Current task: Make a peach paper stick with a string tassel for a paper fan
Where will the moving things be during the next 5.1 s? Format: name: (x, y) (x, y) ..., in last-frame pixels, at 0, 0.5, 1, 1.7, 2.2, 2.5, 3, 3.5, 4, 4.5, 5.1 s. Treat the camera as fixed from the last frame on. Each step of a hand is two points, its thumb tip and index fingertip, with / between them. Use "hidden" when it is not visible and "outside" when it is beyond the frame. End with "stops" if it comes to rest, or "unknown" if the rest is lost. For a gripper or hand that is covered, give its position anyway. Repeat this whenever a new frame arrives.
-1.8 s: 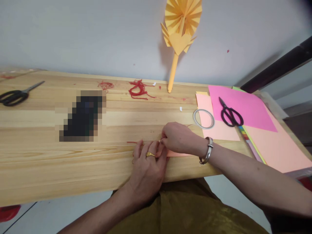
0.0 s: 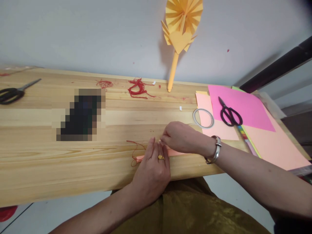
rolled peach paper stick with red string: (171, 152) (172, 151) (171, 152) (170, 153) (170, 153) (170, 152) (169, 153) (169, 153) (170, 150) (170, 149) (179, 148)
right hand: (165, 138)/(168, 143) (169, 129)/(176, 140) (167, 138)/(168, 143) (165, 140)/(167, 143) (165, 139)/(166, 141) (166, 139)/(166, 141) (166, 138)/(163, 140) (166, 138)/(167, 141) (169, 135)/(168, 138) (171, 132)/(178, 142) (219, 123)/(214, 122)

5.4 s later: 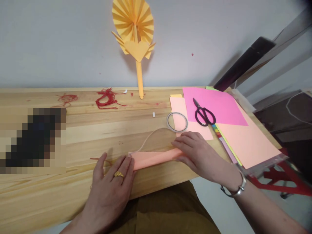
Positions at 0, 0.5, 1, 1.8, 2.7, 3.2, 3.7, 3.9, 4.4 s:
thin white tape roll: (177, 122) (177, 122) (177, 122) (177, 122) (182, 117) (197, 130) (213, 144) (217, 147) hidden
left hand: (128, 172)/(136, 164) (133, 171)/(136, 162) (133, 166)/(135, 160) (131, 170)/(138, 164) stops
right hand: (177, 157)/(172, 146) (176, 170)/(173, 165) (171, 153)/(171, 153) (169, 161)/(166, 159) (182, 125)/(184, 130) (193, 139)/(193, 138) (212, 139)/(209, 137) (212, 141)/(211, 142) (208, 142)/(208, 146)

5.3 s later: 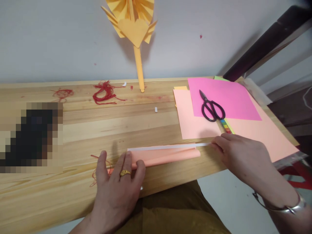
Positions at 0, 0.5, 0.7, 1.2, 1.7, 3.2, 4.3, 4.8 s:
left hand: (131, 171)/(140, 164) (131, 171)/(139, 164) (131, 170)/(140, 164) (129, 171)/(138, 164) (129, 171)/(139, 164) (129, 172)/(138, 164) (132, 170)/(139, 160) (133, 169)/(144, 158)
right hand: (223, 146)/(225, 152) (224, 147)/(222, 151) (225, 148)/(222, 151) (224, 147)/(221, 151) (224, 147)/(220, 151) (220, 158)/(201, 141) (153, 170)/(139, 162) (149, 172)/(140, 160)

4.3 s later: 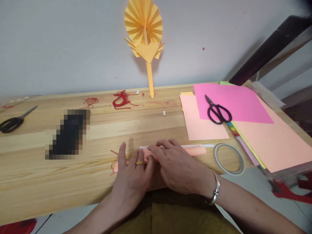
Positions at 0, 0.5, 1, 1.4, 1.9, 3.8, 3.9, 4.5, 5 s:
rolled peach paper stick with red string: (158, 155) (158, 154) (160, 154) (160, 154) (159, 149) hidden (138, 149) (140, 151) (138, 152)
thin white tape roll: (229, 158) (229, 158) (229, 158) hidden hidden (214, 111) (211, 114) (202, 120) (202, 119)
left hand: (144, 163)/(149, 156) (145, 162)/(154, 154) (143, 162)/(152, 158) (141, 161)/(151, 159) (138, 152)/(145, 155) unknown
right hand: (162, 164)/(150, 156) (159, 165)/(150, 156) (179, 163)/(177, 152) (196, 156)/(194, 142) (202, 142)/(197, 144) (210, 123)/(212, 125) (209, 125)/(210, 127) (210, 132)/(201, 126) (166, 154)/(157, 147)

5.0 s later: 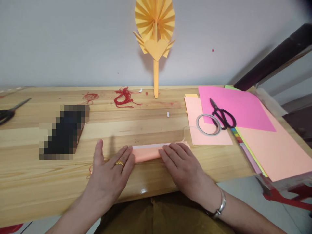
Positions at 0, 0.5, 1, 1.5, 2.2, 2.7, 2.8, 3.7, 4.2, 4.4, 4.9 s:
rolled peach paper stick with red string: (141, 155) (142, 156) (144, 157) (146, 155) stops
left hand: (125, 162)/(136, 158) (133, 164)/(138, 156) (146, 161)/(158, 147) (150, 160)/(157, 156) (147, 164)/(156, 157) stops
right hand: (171, 159)/(161, 150) (168, 159)/(159, 154) (166, 160)/(160, 155) (173, 162)/(169, 156) (195, 137)/(179, 129) (190, 136)/(191, 141) (189, 137)/(193, 142) (188, 139)/(195, 147) (191, 140)/(193, 145) (190, 139)/(193, 144) (187, 141)/(193, 145)

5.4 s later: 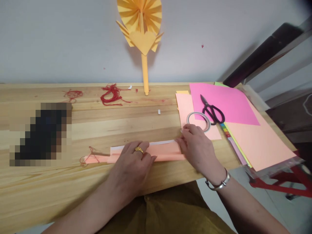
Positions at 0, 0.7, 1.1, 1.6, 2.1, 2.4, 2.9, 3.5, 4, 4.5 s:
rolled peach paper stick with red string: (137, 156) (137, 157) (136, 156) (136, 156) (134, 158) (134, 158) (134, 158) (132, 159) stops
black-handled scissors: (210, 110) (210, 110) (210, 110) (210, 110) (210, 110) (208, 110) (226, 108) (206, 164) (198, 166) (188, 160)
left hand: (150, 155)/(149, 159) (171, 142)/(171, 143) (172, 141)/(170, 143) (172, 141)/(171, 147) (172, 141)/(171, 146) (172, 141)/(171, 145) (172, 140)/(171, 144) (170, 140)/(169, 146) stops
right hand: (180, 137)/(181, 137) (180, 139)/(181, 137) (183, 140)/(184, 143) (183, 142)/(180, 139) (212, 115)/(213, 112) (213, 117)/(213, 115) (224, 122)/(225, 116) (199, 174)/(206, 171) (192, 174)/(203, 177) (185, 168)/(196, 168)

